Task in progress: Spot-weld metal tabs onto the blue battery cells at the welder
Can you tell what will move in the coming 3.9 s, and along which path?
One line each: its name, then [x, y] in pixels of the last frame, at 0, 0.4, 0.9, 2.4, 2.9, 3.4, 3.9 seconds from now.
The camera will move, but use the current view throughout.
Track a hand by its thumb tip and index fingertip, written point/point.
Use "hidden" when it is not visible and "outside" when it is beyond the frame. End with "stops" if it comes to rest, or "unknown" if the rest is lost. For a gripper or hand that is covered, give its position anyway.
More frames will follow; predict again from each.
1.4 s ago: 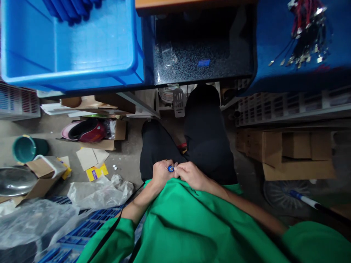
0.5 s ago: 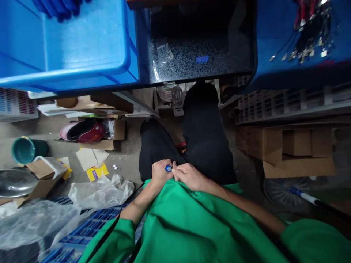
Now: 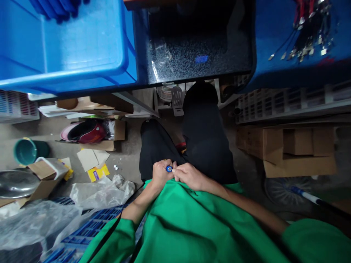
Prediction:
left hand: [175, 163]/[169, 172] [177, 163]/[169, 172] [177, 163]/[169, 172] [176, 172]/[171, 177] stops

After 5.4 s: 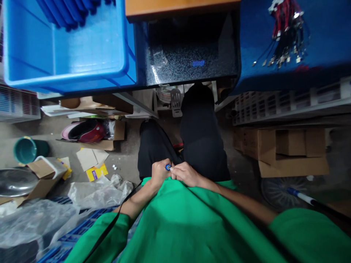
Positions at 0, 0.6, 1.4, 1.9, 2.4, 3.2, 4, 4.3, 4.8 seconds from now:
blue battery cell: [168, 167] [166, 168] [167, 169] [168, 174] [168, 174] [147, 149] [156, 157] [156, 159] [149, 117]
thin flat metal file: [172, 169] hidden hidden hidden hidden [184, 147] [157, 139] [157, 140] [179, 117]
left hand: [172, 166]/[167, 171] [175, 166]/[167, 172] [172, 167]/[167, 172] [171, 175]/[167, 176] [172, 177]/[167, 177] [154, 148]/[153, 148] [160, 158]/[158, 159] [161, 160]/[160, 160] [155, 114]/[155, 116]
right hand: [169, 168]/[174, 180] [172, 168]/[174, 180] [171, 170]/[173, 181] [171, 176]/[173, 183] [171, 178]/[174, 184] [183, 151]/[177, 147] [159, 143]/[156, 136] [158, 146]/[156, 141] [179, 130]/[178, 116]

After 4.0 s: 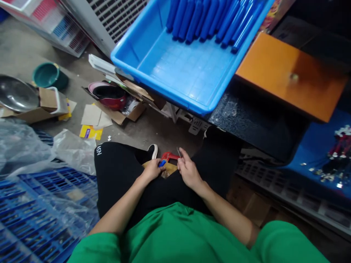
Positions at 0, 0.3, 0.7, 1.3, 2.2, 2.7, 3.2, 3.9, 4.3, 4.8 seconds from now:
blue battery cell: [162, 163] [161, 164] [193, 140] [250, 134] [278, 121] [280, 122] [276, 121] [272, 118] [270, 114] [275, 112]
thin flat metal file: [179, 153] [177, 154] [213, 151] [288, 160] [296, 137] [299, 136] [298, 132] [291, 119] [295, 122] [301, 125]
left hand: [165, 167]/[163, 166] [165, 168]/[164, 167] [201, 143]/[197, 140] [255, 138]/[257, 127] [276, 121]/[281, 115] [278, 121]/[284, 117] [273, 120]/[279, 118] [268, 115]/[277, 116] [264, 112]/[270, 117] [273, 113]/[277, 111]
right hand: [180, 159]/[178, 149] [176, 159]/[175, 152] [206, 162]/[211, 150] [283, 173]/[289, 156] [306, 150]/[291, 137] [310, 144]/[292, 136] [315, 141]/[292, 137] [304, 128]/[288, 132] [290, 120]/[281, 114] [321, 139]/[298, 132]

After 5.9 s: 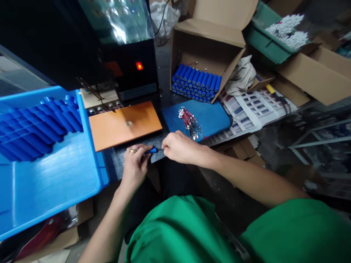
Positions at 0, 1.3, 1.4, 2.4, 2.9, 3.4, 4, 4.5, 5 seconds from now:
blue battery cell: [152, 150] [153, 150] [153, 150] [153, 152] [149, 152] [149, 182] [155, 220] [161, 225] [164, 226]
thin flat metal file: [160, 149] [159, 149] [159, 149] [165, 148] [169, 148] [174, 169] [170, 200] [167, 226] [168, 229]
left hand: [150, 153]/[153, 148] [150, 152]/[154, 148] [150, 152]/[154, 148] [149, 154]/[155, 149] [146, 155]/[151, 148] [150, 187]/[150, 176] [160, 223]/[161, 211] [169, 220]/[170, 219] [173, 218]/[174, 219]
right hand: [168, 149]/[166, 154] [166, 147]/[161, 147] [166, 147]/[161, 147] [158, 150]/[155, 149] [176, 150]/[172, 154] [184, 178]/[178, 171] [179, 212]/[171, 199] [176, 229]/[165, 222] [178, 234]/[166, 231]

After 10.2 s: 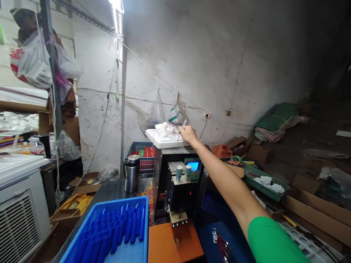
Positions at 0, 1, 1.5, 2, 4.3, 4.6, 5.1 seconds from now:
blue battery cell: hidden hidden hidden hidden outside [181, 261] [183, 233]
thin flat metal file: [184, 123] [205, 137] stops
lead wire with metal tab: hidden hidden [222, 222] [253, 209] outside outside outside
right hand: [179, 126]/[178, 133] [229, 214]/[230, 219] [221, 217]/[222, 220] [252, 201]/[250, 203] outside outside outside

